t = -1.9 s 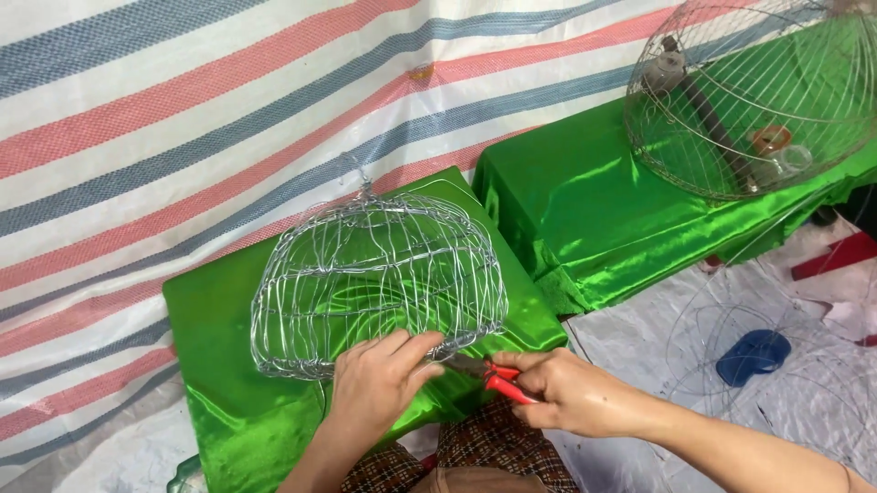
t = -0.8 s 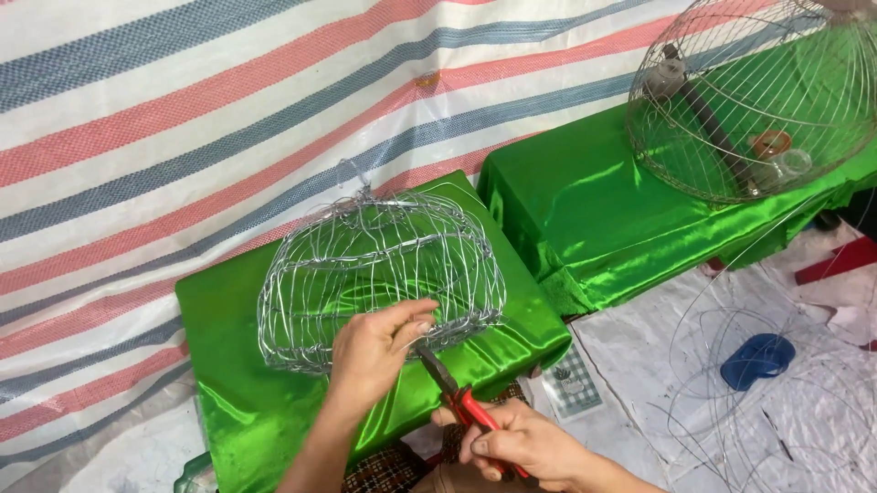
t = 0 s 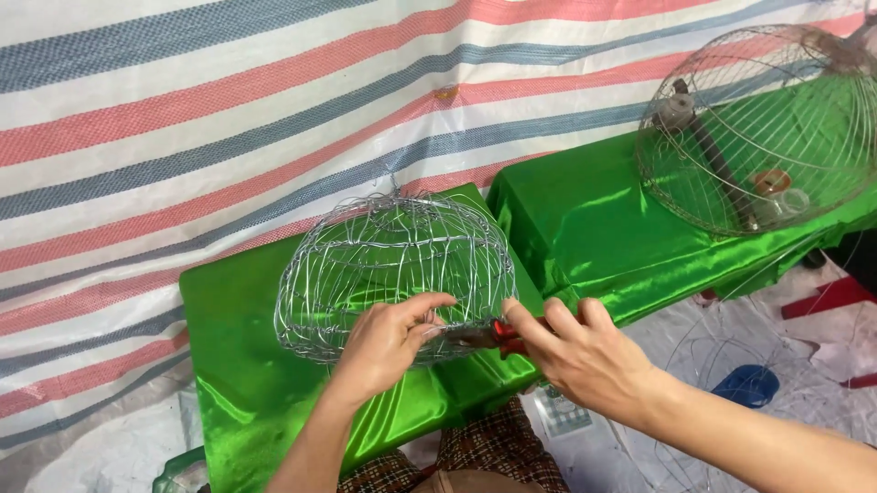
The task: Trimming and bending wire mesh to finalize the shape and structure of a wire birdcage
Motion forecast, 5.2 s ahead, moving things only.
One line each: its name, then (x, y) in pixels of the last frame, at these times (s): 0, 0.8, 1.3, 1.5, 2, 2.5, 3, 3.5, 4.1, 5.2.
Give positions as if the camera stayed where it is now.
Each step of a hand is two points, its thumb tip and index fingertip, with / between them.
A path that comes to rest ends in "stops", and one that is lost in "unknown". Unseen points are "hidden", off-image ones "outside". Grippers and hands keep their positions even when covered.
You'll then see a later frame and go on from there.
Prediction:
red-handled pliers: (499, 336) (481, 322) (484, 317) (487, 325) (487, 336) (499, 346) (549, 290) (502, 315) (497, 313) (503, 327)
left hand: (436, 332)/(453, 301) (438, 324)/(453, 293) (430, 320)/(453, 287) (431, 324)/(454, 289) (432, 312)/(455, 258) (442, 325)/(452, 263) (443, 329)/(441, 268) (442, 332)/(434, 273) (442, 339)/(440, 282) (451, 339)/(440, 283)
right hand: (540, 342)/(519, 325) (529, 327)/(499, 304) (536, 313)/(529, 305) (520, 326)/(526, 319) (500, 366)/(510, 364) (509, 394)/(525, 396) (565, 336)/(565, 330) (542, 342)/(536, 338) (554, 330)/(529, 330) (535, 351)/(539, 344)

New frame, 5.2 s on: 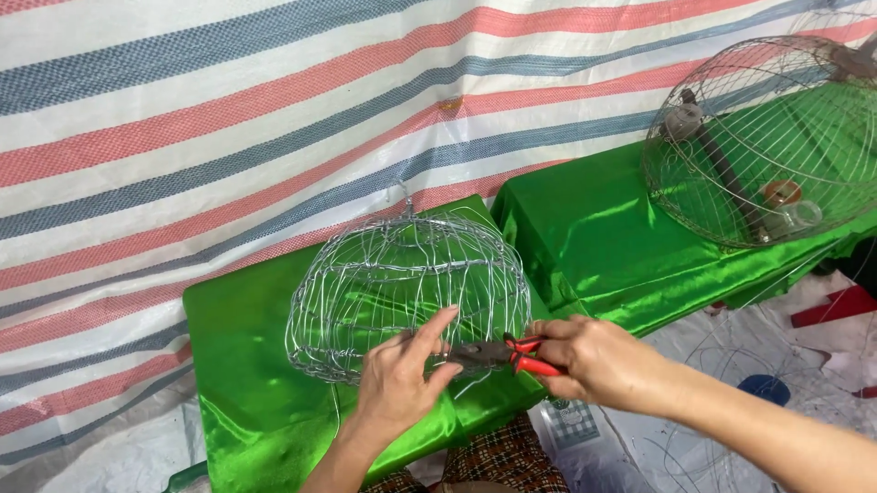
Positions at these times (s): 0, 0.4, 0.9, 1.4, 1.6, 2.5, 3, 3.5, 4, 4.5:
silver wire birdcage: (407, 299) (410, 301) (399, 302) (400, 301) (400, 300) (393, 296) (381, 298) (373, 299) (386, 298) (398, 304)
red-handled pliers: (511, 353) (524, 349) (553, 350) (533, 390) (551, 370) (499, 351) (501, 363) stops
left hand: (457, 363)/(446, 309) (466, 365)/(464, 313) (448, 352)/(442, 298) (444, 349)/(454, 306) (442, 338)/(439, 316) (409, 321)/(395, 290) (418, 326)/(400, 293) (416, 329)/(396, 301) (430, 331)/(405, 289) (441, 336)/(419, 283)
right hand: (544, 378)/(548, 371) (548, 365)/(559, 373) (579, 373)/(580, 355) (533, 424)/(549, 416) (548, 400)/(561, 393) (481, 367)/(484, 363) (435, 314)/(429, 302) (436, 309)/(431, 318) (433, 331)/(455, 334) (453, 339)/(473, 337)

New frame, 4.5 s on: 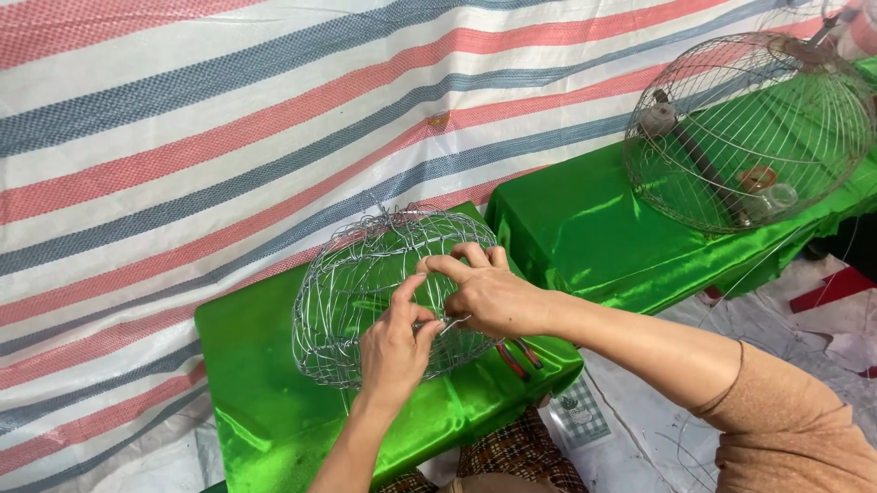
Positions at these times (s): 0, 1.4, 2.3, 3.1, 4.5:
silver wire birdcage: (399, 296) (406, 298) (403, 298) (386, 291) (379, 279)
left hand: (441, 324)/(417, 274) (420, 292)/(412, 257) (418, 299)/(405, 263) (367, 292)/(365, 277) (353, 264)/(353, 263)
right hand: (452, 325)/(470, 321) (448, 307)/(448, 275) (444, 309)/(442, 285) (433, 285)/(434, 247) (470, 301)/(479, 291)

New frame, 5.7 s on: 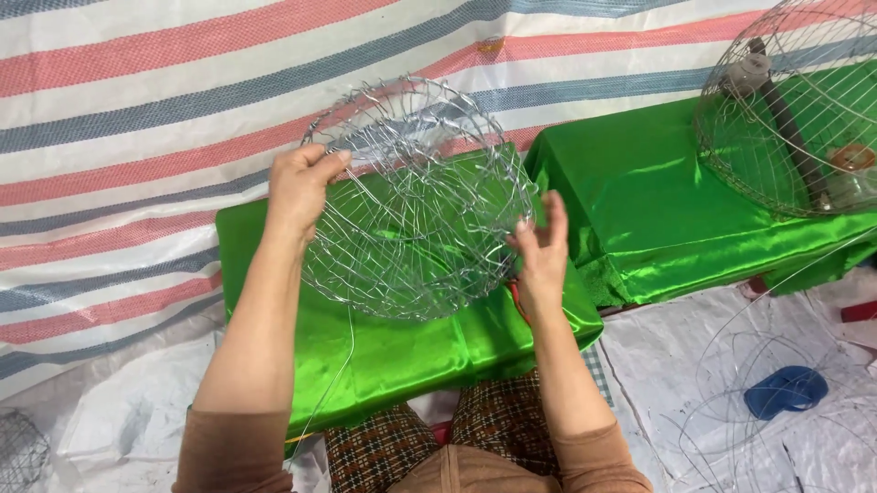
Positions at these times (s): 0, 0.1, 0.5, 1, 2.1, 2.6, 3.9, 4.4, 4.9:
left hand: (348, 159)/(340, 178) (355, 165)/(347, 183) (370, 171)/(365, 181) (392, 211)/(372, 179) (404, 199)/(365, 168) (395, 201)/(364, 170) (391, 195)/(361, 161) (396, 198)/(367, 157) (396, 194)/(370, 155)
right hand: (516, 221)/(550, 191) (488, 242)/(529, 200) (449, 251)/(470, 229) (447, 230)/(455, 223) (471, 261)/(495, 238) (409, 242)/(426, 224) (460, 238)/(469, 187) (445, 284)/(460, 216) (462, 295)/(481, 254)

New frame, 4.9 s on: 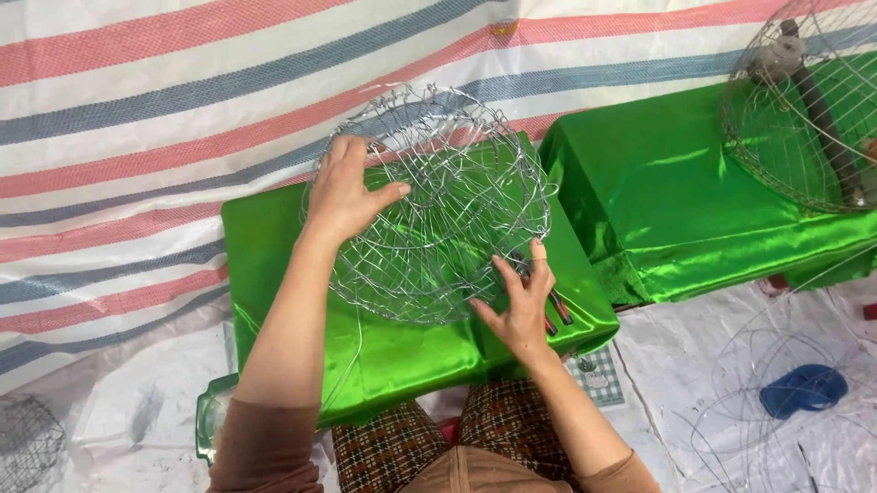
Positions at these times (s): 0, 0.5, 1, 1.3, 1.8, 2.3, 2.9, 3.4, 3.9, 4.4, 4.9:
silver wire birdcage: (426, 205) (432, 205) (434, 200) (433, 198) (429, 201) (416, 195) (394, 135) (390, 134) (364, 112) (353, 128) (361, 140)
red-handled pliers: (551, 299) (551, 299) (551, 299) (551, 299) (551, 299) (551, 299) (551, 299) (551, 299) (539, 286) (532, 278) (531, 282)
left hand: (403, 191)/(376, 150) (398, 199)/(382, 144) (399, 192)/(377, 148) (397, 191)/(371, 152) (393, 192)/(365, 145) (454, 321)/(450, 281) (405, 256)/(418, 218) (405, 259)/(419, 219) (360, 228)/(370, 183) (349, 235)/(347, 188) (374, 251)/(378, 212)
right hand: (471, 295)/(491, 253) (475, 297)/(497, 256) (481, 296)/(513, 245) (475, 306)/(506, 248) (481, 307)/(493, 263) (478, 294)/(490, 254) (441, 243)/(456, 204) (439, 241)/(448, 212) (510, 234)/(512, 218) (525, 293)/(532, 278) (529, 309)/(538, 298)

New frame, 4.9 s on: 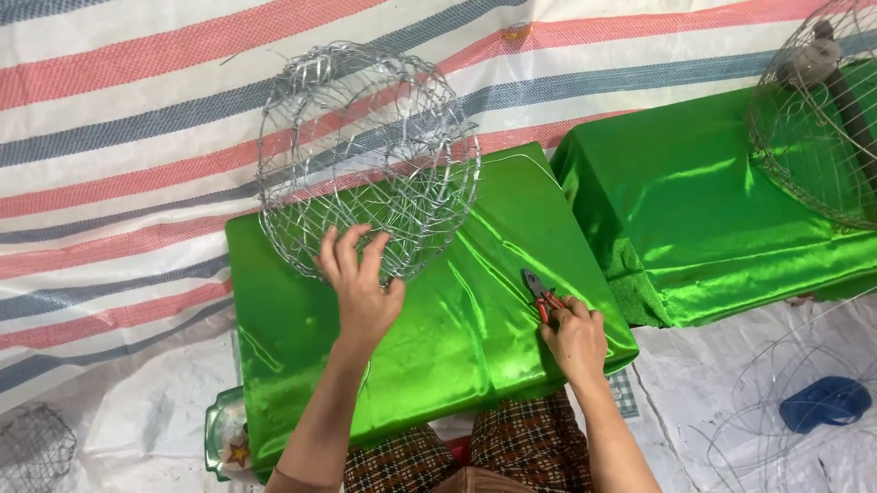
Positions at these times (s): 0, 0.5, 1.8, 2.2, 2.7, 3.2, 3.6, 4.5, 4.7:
silver wire birdcage: (369, 163) (405, 190) (422, 219) (416, 217) (427, 246) (424, 248) (427, 253) (426, 205) (432, 216)
red-handled pliers: (547, 304) (553, 335) (545, 325) (545, 325) (545, 325) (545, 325) (545, 325) (545, 312) (552, 318)
left hand: (383, 278)/(387, 239) (438, 301)/(443, 271) (426, 312)/(416, 285) (341, 255)/(290, 237) (337, 258)/(271, 234) (477, 196)/(484, 176) (476, 222)/(488, 196) (397, 177)/(409, 160) (419, 207)/(429, 180)
right hand: (544, 331)/(554, 319) (543, 370)/(537, 349) (529, 172)/(534, 148) (549, 184)/(545, 190) (555, 269)/(550, 268) (555, 274)/(555, 272) (557, 256)/(555, 240) (554, 311)/(559, 304) (547, 269)/(552, 255)

